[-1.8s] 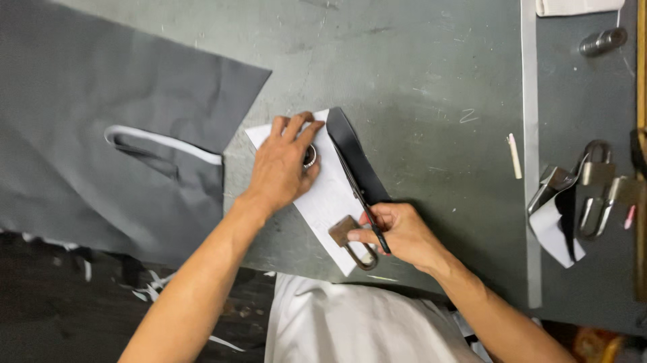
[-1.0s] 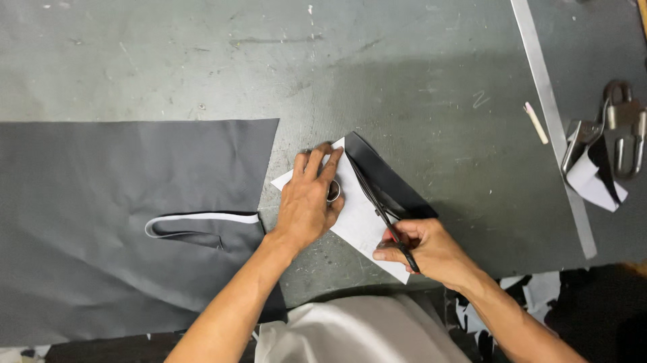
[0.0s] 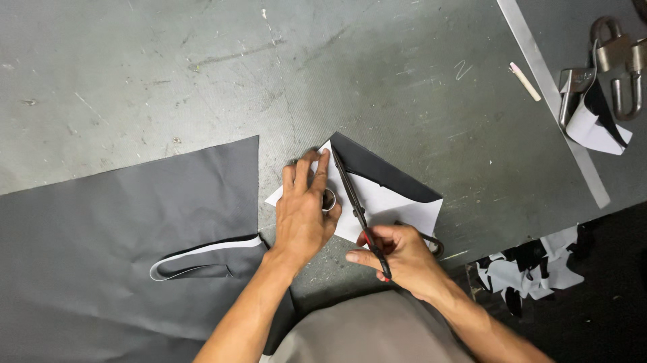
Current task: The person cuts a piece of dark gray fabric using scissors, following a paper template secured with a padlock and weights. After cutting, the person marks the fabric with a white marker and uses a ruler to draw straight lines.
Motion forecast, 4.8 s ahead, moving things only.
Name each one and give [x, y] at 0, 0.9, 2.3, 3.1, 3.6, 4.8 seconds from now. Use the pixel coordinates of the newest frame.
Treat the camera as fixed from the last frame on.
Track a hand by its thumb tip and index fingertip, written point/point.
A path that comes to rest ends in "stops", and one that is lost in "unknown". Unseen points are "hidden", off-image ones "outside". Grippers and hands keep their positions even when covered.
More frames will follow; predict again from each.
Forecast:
scissors with red and black handles: [360, 213] hidden [518, 140] stops
wide metal socket weight: [327, 200] [327, 200] [444, 149] [460, 183] stops
small shaped gray fabric piece with white backing: [354, 207] [372, 211] [372, 211] [355, 224] [325, 205] [346, 187]
curved dark fabric offcut: [384, 171] [371, 168] [617, 119] [607, 132] stops
white marking pencil: [525, 82] [525, 82] [525, 82] [504, 83] [426, 211] [393, 213]
left hand: [333, 209]/[324, 151] [334, 211]/[324, 157] [437, 154]/[424, 118] [424, 259]/[406, 233] [389, 227]/[373, 221] [298, 173]/[283, 160]
right hand: [350, 257]/[360, 250] [398, 209]/[406, 198] [545, 94]/[546, 74] [503, 99]/[505, 80] [431, 215]/[426, 201] [400, 220]/[392, 217]

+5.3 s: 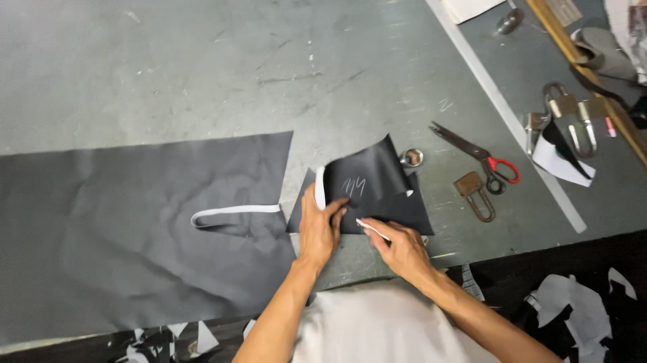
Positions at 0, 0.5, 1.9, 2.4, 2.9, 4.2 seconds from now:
small shaped gray fabric piece with white backing: [362, 192] [360, 189] [366, 202] [360, 201] [390, 221] hidden
white marking pencil: [372, 229] [367, 218] [440, 195] [424, 194] [410, 223] [576, 264]
left hand: [343, 211]/[346, 198] [342, 209]/[344, 194] [332, 217]/[316, 177] [321, 207]/[299, 187] [386, 231]/[379, 224] unknown
right hand: [369, 234]/[364, 220] [371, 231]/[363, 220] [411, 209]/[434, 185] [411, 205]/[418, 187] [399, 222]/[396, 209] [561, 257]/[557, 245]

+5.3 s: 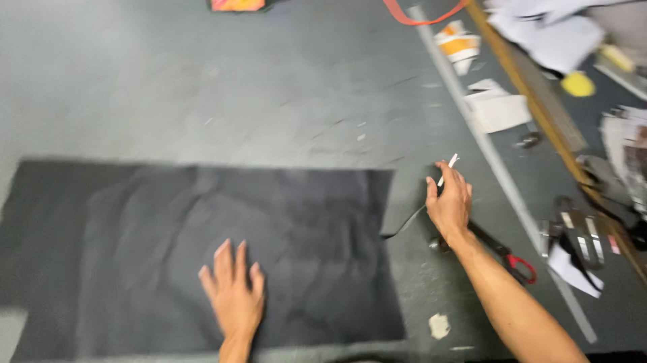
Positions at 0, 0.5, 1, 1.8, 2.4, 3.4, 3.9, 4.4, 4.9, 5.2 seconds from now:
white marking pencil: [447, 170] [507, 124] [503, 128] [456, 161] [453, 291] [410, 341] [406, 286] [378, 248] [374, 243] [375, 241]
large dark gray fabric sheet: [197, 257] [216, 244] stops
thin gray and white fabric strip: [417, 213] [445, 190] stops
newspaper pattern template: [498, 108] [498, 108] [491, 115] [434, 143] [414, 257] [327, 284] [334, 281] [337, 275] [326, 271] [321, 271]
right hand: [429, 182]/[437, 165] [478, 142]/[494, 126] [488, 137]/[490, 129] [441, 165]/[445, 157] [430, 290]/[439, 277] outside/[398, 355] [386, 302]/[388, 286] [359, 265]/[365, 252] stops

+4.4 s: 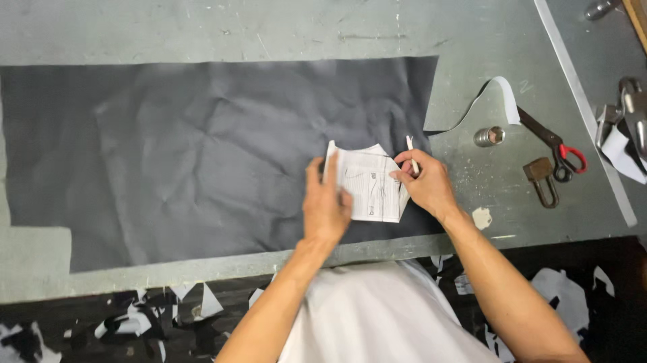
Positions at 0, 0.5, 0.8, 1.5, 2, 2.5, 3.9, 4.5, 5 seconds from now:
white marking pencil: [412, 154] [407, 149] [409, 148] [409, 145] [411, 143] [414, 148] [410, 138] [375, 167] [380, 169]
newspaper pattern template: [368, 184] [356, 180] [350, 181] [343, 184] [336, 181] stops
left hand: [342, 192]/[336, 150] [330, 194]/[314, 169] [291, 187]/[286, 185] [272, 204]/[293, 174] [275, 199]/[263, 167] [290, 194]/[261, 161] [283, 205]/[270, 176] [288, 203]/[268, 169] [283, 198]/[273, 168]
right hand: [391, 173]/[398, 160] [391, 173]/[395, 160] [393, 172]/[397, 159] [392, 169]/[395, 156] [394, 169]/[400, 156] [398, 170]/[402, 157] [395, 157]/[397, 148] [358, 197]/[362, 170] [365, 198]/[369, 170]

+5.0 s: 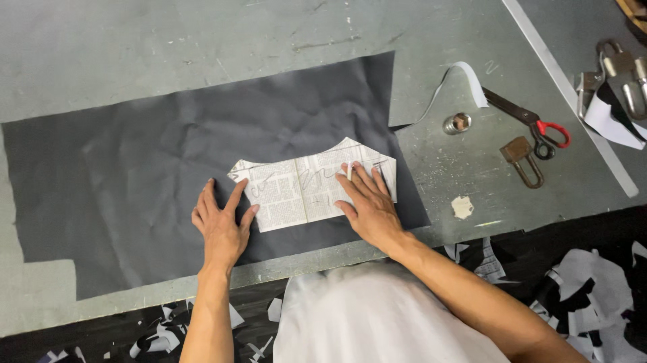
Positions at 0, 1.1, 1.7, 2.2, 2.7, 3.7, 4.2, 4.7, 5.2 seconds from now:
rusty brown padlock: [522, 160] [522, 160] [522, 160] [522, 160] [522, 160] [494, 145] [351, 182] [368, 188] [368, 188]
wide metal socket weight: [457, 124] [260, 182] [254, 182] stops
white marking pencil: [350, 171] [273, 163] [299, 184] [331, 176] [335, 167] [507, 132] [365, 135] [283, 152] [349, 155]
left hand: [258, 209]/[245, 181] [268, 220]/[241, 179] [266, 219]/[241, 179] [271, 219]/[243, 175] [300, 213]/[287, 193] [353, 205]/[326, 170] [334, 214]/[301, 177] [303, 218]/[285, 196] [292, 223]/[274, 202]
right hand: [337, 202]/[339, 174] [267, 193]/[258, 165] [290, 217]/[283, 180] [319, 209]/[318, 177] [326, 206]/[322, 173] [460, 147]/[480, 132] [336, 171]/[357, 154] [282, 191]/[272, 161] [338, 179]/[331, 157]

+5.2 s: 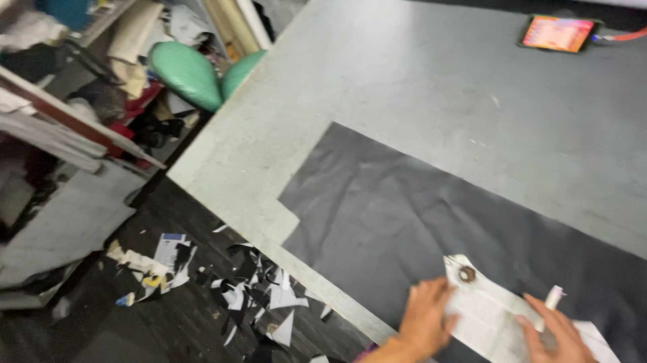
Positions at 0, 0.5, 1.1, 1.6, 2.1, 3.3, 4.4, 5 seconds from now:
rusty brown padlock: [581, 357] [581, 357] [581, 357] [581, 357] [581, 357] [563, 341] [567, 354] [567, 354]
white marking pencil: [549, 306] outside outside outside outside outside outside outside
narrow metal socket weight: outside outside outside outside outside [469, 304] stops
left hand: [453, 314]/[451, 285] [424, 267]/[414, 251] [421, 287]/[409, 269] [431, 299]/[412, 283] [428, 302]/[414, 283] [548, 361]/[567, 322] outside outside
right hand: [517, 315]/[526, 292] outside outside unknown

